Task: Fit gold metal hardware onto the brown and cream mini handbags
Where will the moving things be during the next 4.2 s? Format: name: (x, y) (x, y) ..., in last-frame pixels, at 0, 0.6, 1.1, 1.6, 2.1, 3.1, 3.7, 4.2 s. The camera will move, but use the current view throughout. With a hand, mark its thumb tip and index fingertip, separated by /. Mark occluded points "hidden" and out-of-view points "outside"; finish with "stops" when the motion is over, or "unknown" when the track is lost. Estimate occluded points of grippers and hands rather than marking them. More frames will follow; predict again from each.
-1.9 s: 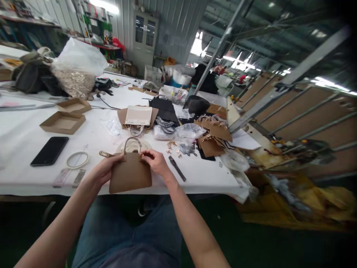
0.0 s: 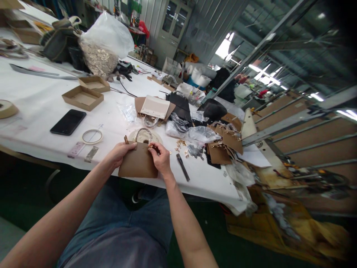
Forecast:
small gold metal clasp: (150, 146) (150, 146) (149, 147) (146, 147) (143, 147) (142, 149) stops
right hand: (151, 148)/(150, 144) (150, 149)/(149, 145) (149, 149)/(148, 144) (147, 149)/(145, 146) (146, 149)/(142, 149) (143, 150)/(142, 153) stops

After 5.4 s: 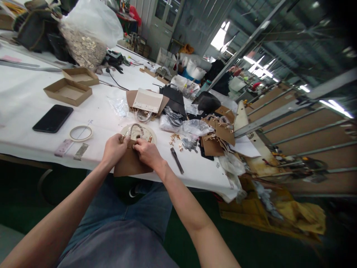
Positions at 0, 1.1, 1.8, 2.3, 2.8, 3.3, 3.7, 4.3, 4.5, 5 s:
brown and cream mini handbag panel with handle: (132, 158) (136, 157) (134, 165) (137, 178) (140, 173) (140, 173) (140, 181) (137, 177) (135, 174) (132, 180)
small gold metal clasp: hidden (140, 160) (138, 171) hidden hidden hidden hidden hidden hidden hidden
left hand: (130, 136)/(126, 144) (139, 160)/(126, 156) (133, 169)/(123, 161) (118, 183)/(135, 179) (121, 186)/(137, 177) (125, 183)/(140, 179) (131, 180)/(138, 182) (129, 176)/(137, 177) (127, 176)/(131, 181) (127, 180)/(130, 181)
right hand: (138, 149)/(134, 151) (143, 160)/(142, 157) (143, 169)/(144, 166) (146, 184)/(142, 179) (146, 182)/(143, 179) (146, 183)/(143, 178) (149, 183)/(146, 180) (145, 181)/(143, 177) (142, 180)/(140, 177) (141, 176)/(138, 174)

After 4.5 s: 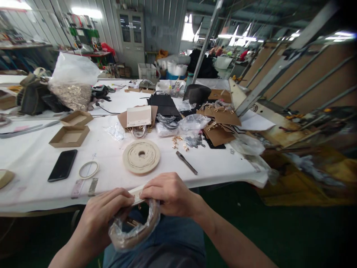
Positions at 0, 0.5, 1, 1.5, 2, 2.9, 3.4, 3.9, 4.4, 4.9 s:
brown and cream mini handbag panel with handle: (136, 199) (136, 205) (134, 191) (145, 183) (151, 178) (164, 201) (161, 218) (160, 223) (149, 186) (141, 163)
small gold metal clasp: hidden hidden hidden (139, 182) (145, 177) hidden hidden hidden hidden hidden
left hand: (128, 205)/(132, 209) (129, 208)/(132, 208) (129, 195)/(122, 195) (136, 183)/(133, 185) (140, 178)/(139, 182) (164, 198)/(158, 201) (126, 205)/(119, 176) (146, 230)/(154, 203) (135, 176)/(131, 180) (131, 152)/(124, 154)
right hand: (145, 202)/(142, 200) (145, 198)/(141, 197) (149, 180)/(144, 172) (146, 199)/(136, 198) (136, 222)/(140, 191) (162, 222)/(167, 202) (179, 197)/(177, 179) (175, 196)/(172, 178) (164, 162)/(159, 156) (150, 146)/(154, 144)

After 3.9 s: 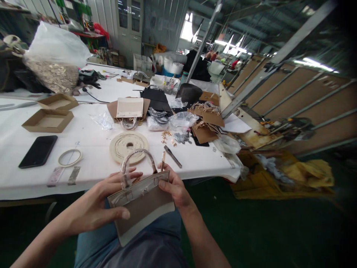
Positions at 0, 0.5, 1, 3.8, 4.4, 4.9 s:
brown and cream mini handbag panel with handle: (142, 205) (134, 173) (129, 153) (127, 163) stops
left hand: (129, 211)/(138, 188) (121, 162)/(116, 167) (119, 142)/(112, 143) (125, 147)/(121, 146) stops
right hand: (159, 182)/(158, 167) (151, 150)/(147, 146) (139, 137)/(143, 136) (152, 143)/(156, 138) (187, 143)/(185, 141) (184, 143)/(185, 141)

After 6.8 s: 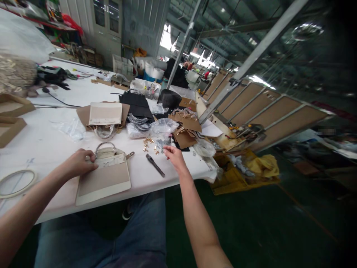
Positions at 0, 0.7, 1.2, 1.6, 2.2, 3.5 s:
dark flat metal hand tool: (155, 165) (155, 165) (155, 165) (155, 165) (155, 165) (119, 151)
small gray metal backing plate: (163, 150) (103, 164) (103, 164) (103, 164) (104, 164) (108, 163)
left hand: (97, 164)/(93, 161) (96, 165)/(94, 162) (95, 166)/(93, 162) (95, 166)/(94, 162) (102, 162)/(96, 154) (100, 166)/(101, 160)
right hand: (164, 150)/(163, 147) (108, 162)/(104, 161) (109, 160)/(104, 162) (109, 163)/(103, 162) (109, 167)/(103, 168) (110, 135)/(115, 146)

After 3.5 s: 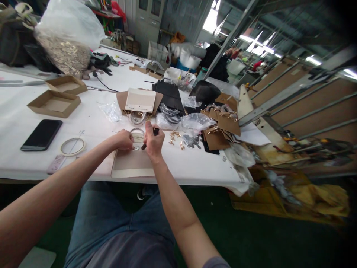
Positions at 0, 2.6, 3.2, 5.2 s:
dark flat metal hand tool: (150, 138) hidden (136, 140) (137, 142)

